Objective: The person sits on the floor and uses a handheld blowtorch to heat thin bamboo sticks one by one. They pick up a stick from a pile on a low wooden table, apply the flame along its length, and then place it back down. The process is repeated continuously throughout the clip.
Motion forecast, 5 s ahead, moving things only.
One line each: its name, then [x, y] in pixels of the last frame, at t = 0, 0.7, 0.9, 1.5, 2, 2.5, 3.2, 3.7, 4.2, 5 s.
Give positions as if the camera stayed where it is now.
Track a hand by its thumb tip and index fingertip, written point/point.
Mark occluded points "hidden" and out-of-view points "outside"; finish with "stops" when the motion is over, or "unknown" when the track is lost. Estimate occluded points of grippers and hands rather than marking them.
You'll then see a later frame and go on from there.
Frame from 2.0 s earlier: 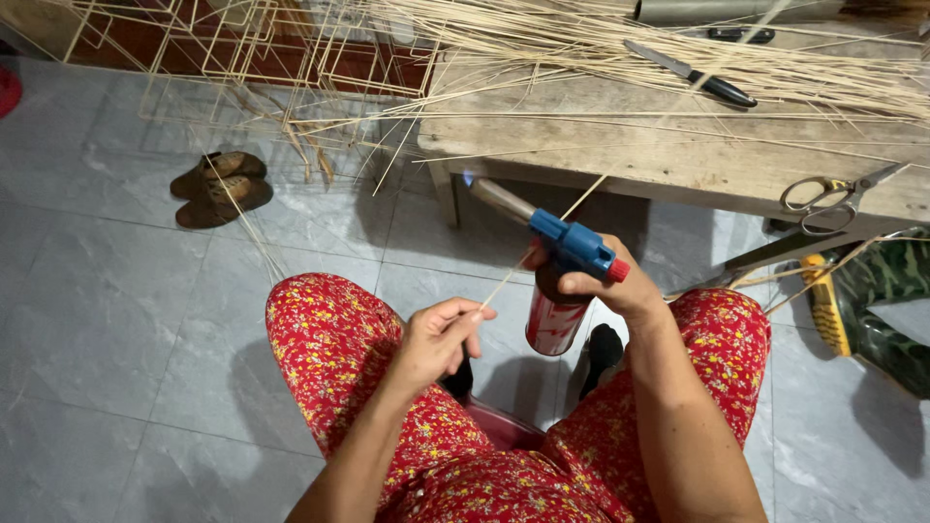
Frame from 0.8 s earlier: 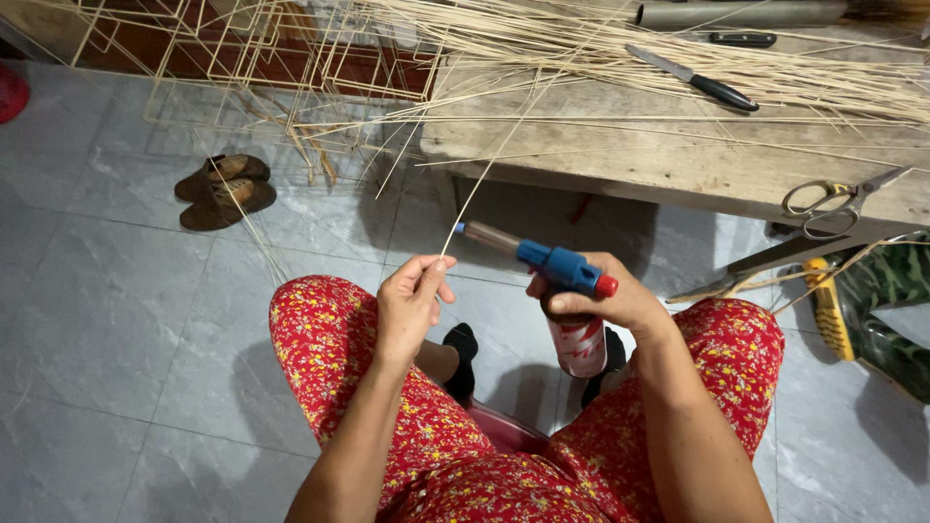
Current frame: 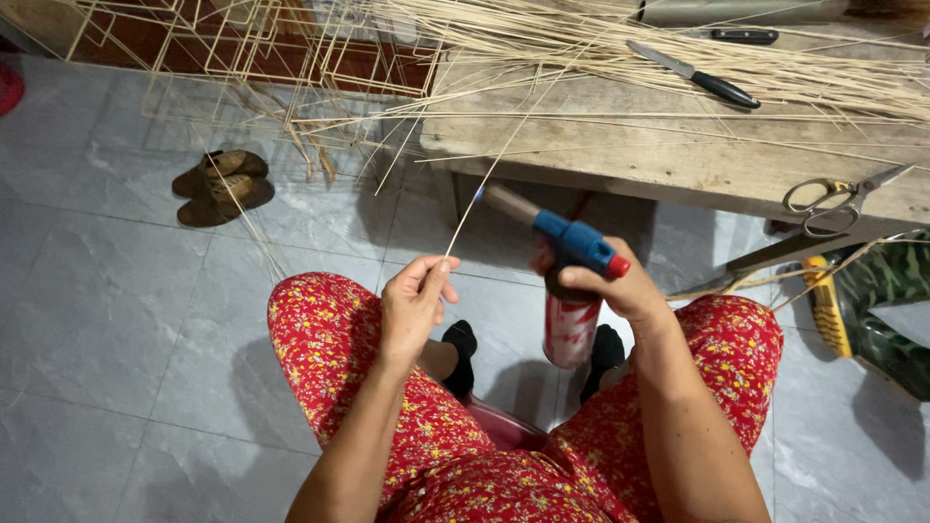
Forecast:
blue blowtorch with red gas canister: [573, 270] [535, 264] [543, 252] [562, 299] [559, 291] [543, 310] [529, 299] [523, 261] [542, 294] [541, 297]
thin bamboo stick: [500, 154] [528, 177] [531, 186] [478, 191] [481, 192] [476, 198] [486, 221] [490, 260] [434, 238] [439, 234]
left hand: [446, 264]/[456, 263] [484, 295]/[493, 281] [461, 328]/[477, 321] [431, 286]/[440, 276] [436, 285]/[444, 274] [437, 285]/[444, 274] [458, 293]/[469, 287] [465, 328]/[481, 309] [423, 295]/[436, 288] [427, 295]/[438, 286]
right hand: [557, 276]/[545, 244] [525, 272]/[511, 244] [532, 257]/[520, 223] [553, 308]/[541, 283] [548, 293]/[539, 273] [533, 319]/[525, 295] [520, 309]/[502, 271] [513, 263]/[504, 231] [531, 305]/[518, 276] [531, 303]/[517, 273]

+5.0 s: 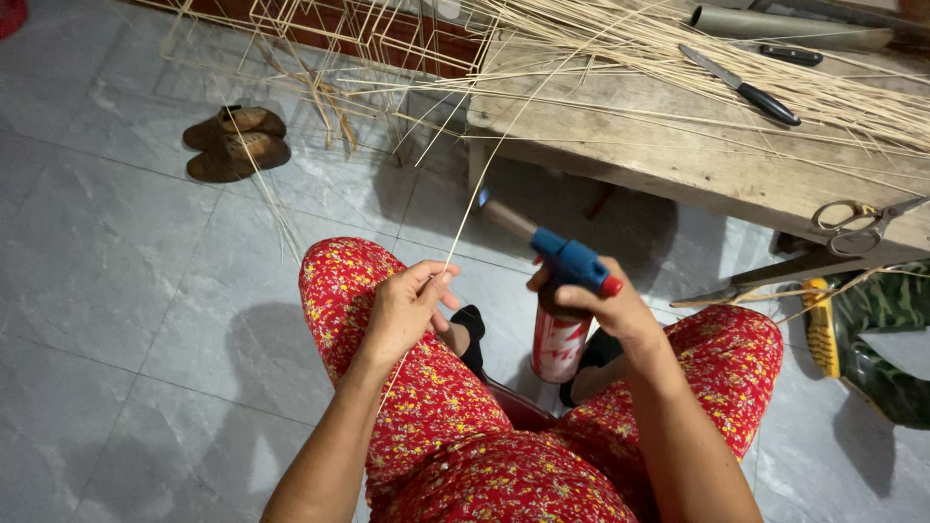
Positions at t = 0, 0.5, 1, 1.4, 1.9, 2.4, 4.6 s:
blue blowtorch with red gas canister: [564, 291] [560, 269] [526, 259] [533, 267] [538, 311] [557, 264] [556, 244]
thin bamboo stick: [465, 218] [478, 220] [482, 256] [451, 247] [436, 247] [428, 247] [535, 231]
left hand: [447, 278]/[457, 271] [459, 280]/[471, 275] [467, 299]/[480, 286] [432, 296]/[445, 289] [423, 288]/[437, 277] [401, 310]/[416, 300] [315, 330]/[314, 298]
right hand: [556, 295]/[540, 265] [562, 270]/[548, 230] [514, 269]/[500, 234] [530, 280]/[507, 241] [537, 333]/[515, 295] [554, 262]/[541, 229] [545, 245]/[532, 210]

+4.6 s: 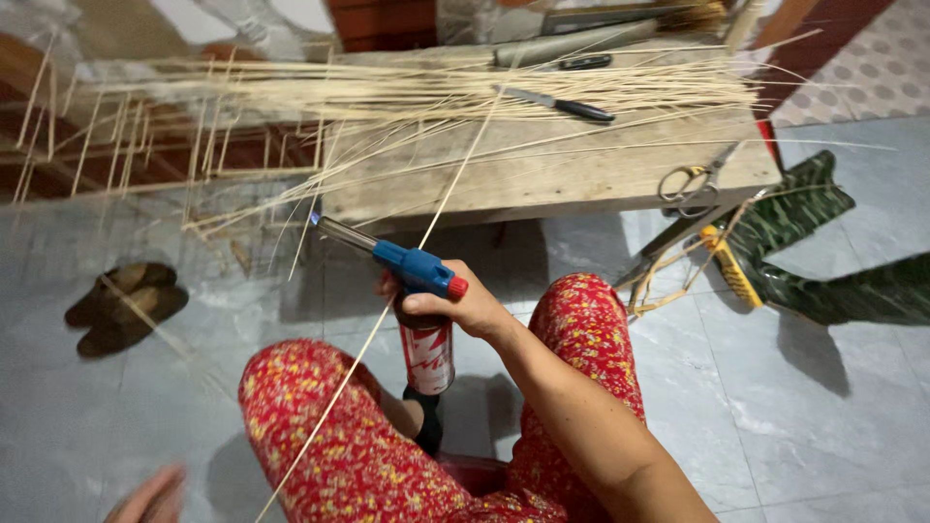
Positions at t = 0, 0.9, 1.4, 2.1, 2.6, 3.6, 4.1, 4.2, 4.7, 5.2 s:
blue blowtorch with red gas canister: [418, 299] [475, 274] [473, 273] [521, 237] [517, 250] [534, 248] [546, 243] [548, 242] [548, 242] [464, 282]
thin bamboo stick: [395, 295] [36, 442] [251, 459] hidden hidden hidden hidden hidden hidden hidden
thin bamboo stick: hidden hidden hidden hidden [442, 176] [463, 96] [417, 62] [405, 52] outside [403, 294]
left hand: [216, 470]/[208, 437] outside/[121, 514] [290, 503]/[266, 501] [319, 240]/[320, 231] [415, 187]/[415, 177] [400, 130]/[399, 130] outside outside [264, 27]/[268, 45] [352, 400]/[362, 391]
right hand: [405, 306]/[389, 276] [487, 274]/[464, 234] [488, 273]/[465, 240] [523, 231]/[514, 198] [506, 251]/[503, 220] [523, 249]/[519, 225] [540, 240]/[539, 209] [541, 238]/[540, 206] [547, 239]/[540, 204] [464, 278]/[436, 243]

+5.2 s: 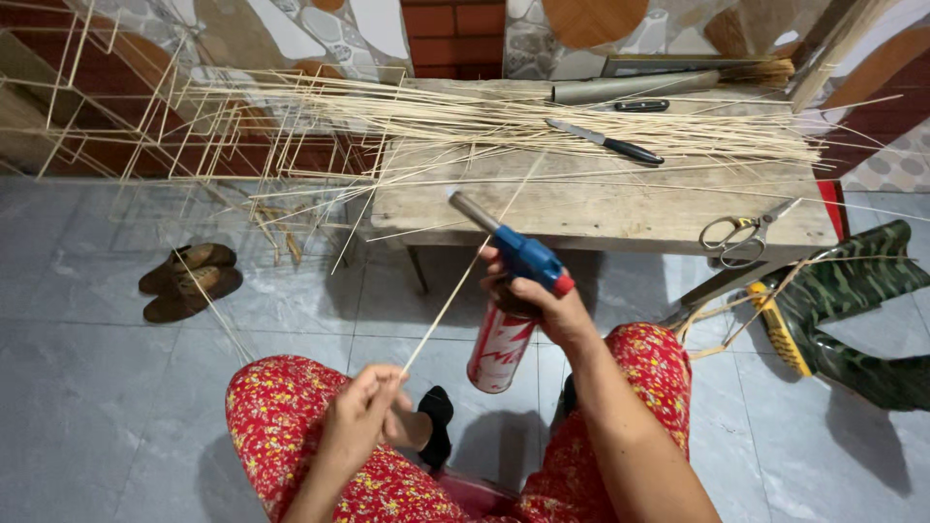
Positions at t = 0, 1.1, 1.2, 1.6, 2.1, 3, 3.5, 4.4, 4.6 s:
blue blowtorch with red gas canister: [514, 291] [530, 297] [551, 286] [588, 268] [580, 270] [567, 276] [550, 299] [520, 336] [532, 318]
thin bamboo stick: [453, 295] [442, 292] [435, 292] [418, 294] [396, 308] [399, 318] [395, 319] [389, 328] [390, 325]
left hand: [393, 386]/[403, 380] [413, 331]/[425, 320] [401, 341]/[407, 326] [373, 354]/[381, 341] [359, 360]/[367, 349] stops
right hand: [515, 286]/[492, 250] [519, 308]/[507, 266] [541, 296]/[530, 259] [583, 267]/[579, 235] [575, 265]/[571, 239] [559, 275]/[556, 246] [537, 304]/[532, 275] [505, 350]/[497, 328] [520, 328]/[512, 305]

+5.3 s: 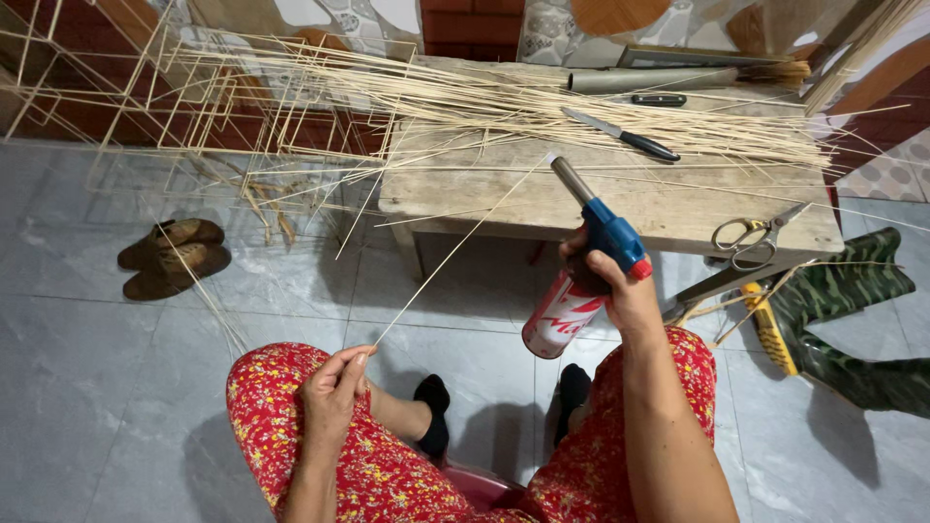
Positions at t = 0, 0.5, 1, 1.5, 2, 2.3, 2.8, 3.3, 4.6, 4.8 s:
blue blowtorch with red gas canister: [591, 264] [536, 321] [506, 358] [529, 322] [513, 314] [529, 294] [536, 303] [529, 334] [535, 308] [534, 307]
thin bamboo stick: [398, 317] [392, 317] [388, 318] [388, 319] [460, 304] [477, 309] [418, 311] stops
left hand: [363, 358]/[370, 346] [366, 349]/[375, 341] [366, 346]/[376, 342] [364, 347]/[375, 344] [443, 320]/[451, 322] [459, 336]/[468, 330] [409, 340]/[418, 336] stops
right hand: [589, 257]/[587, 225] [524, 331]/[515, 309] [492, 379]/[482, 358] [517, 333]/[507, 304] [505, 322]/[489, 280] [517, 295]/[510, 267] [529, 310]/[514, 276] [511, 345]/[504, 331] [518, 302]/[515, 285] [519, 303]/[515, 288]

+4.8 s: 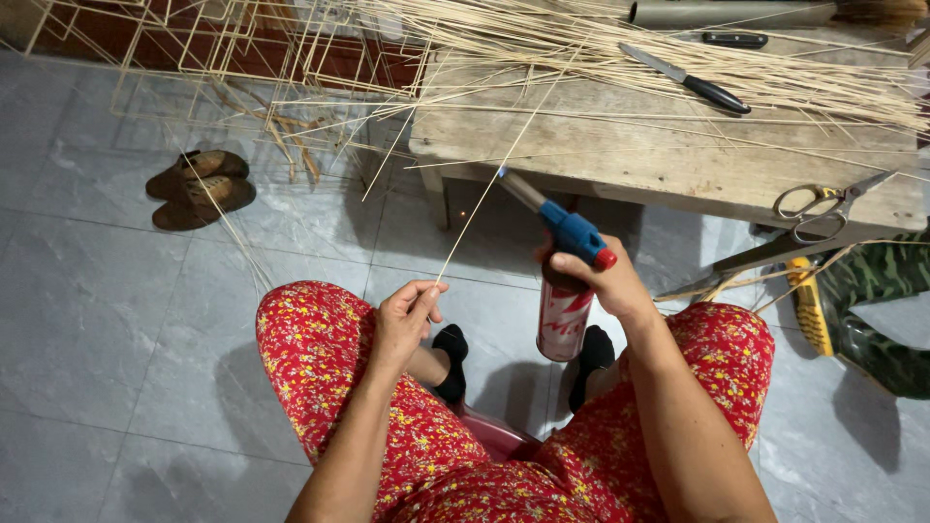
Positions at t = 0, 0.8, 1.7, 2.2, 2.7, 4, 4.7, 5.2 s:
blue blowtorch with red gas canister: [568, 266] [563, 272] [547, 254] [562, 256] [560, 294] [546, 258] [569, 272] [575, 274]
thin bamboo stick: [446, 263] [473, 263] [492, 267] [456, 264] [448, 247] [501, 263] [452, 258] [445, 254]
left hand: [436, 290]/[446, 287] [464, 286]/[474, 277] [493, 292]/[497, 267] [447, 295]/[454, 279] [440, 269]/[446, 257] [496, 278]/[501, 260] [444, 282]/[452, 275] [439, 275]/[446, 268]
right hand: [552, 260]/[548, 244] [558, 274]/[542, 240] [538, 254]/[528, 227] [554, 257]/[543, 228] [544, 304]/[534, 289] [534, 258]/[522, 231] [560, 278]/[545, 256] [564, 277]/[549, 256]

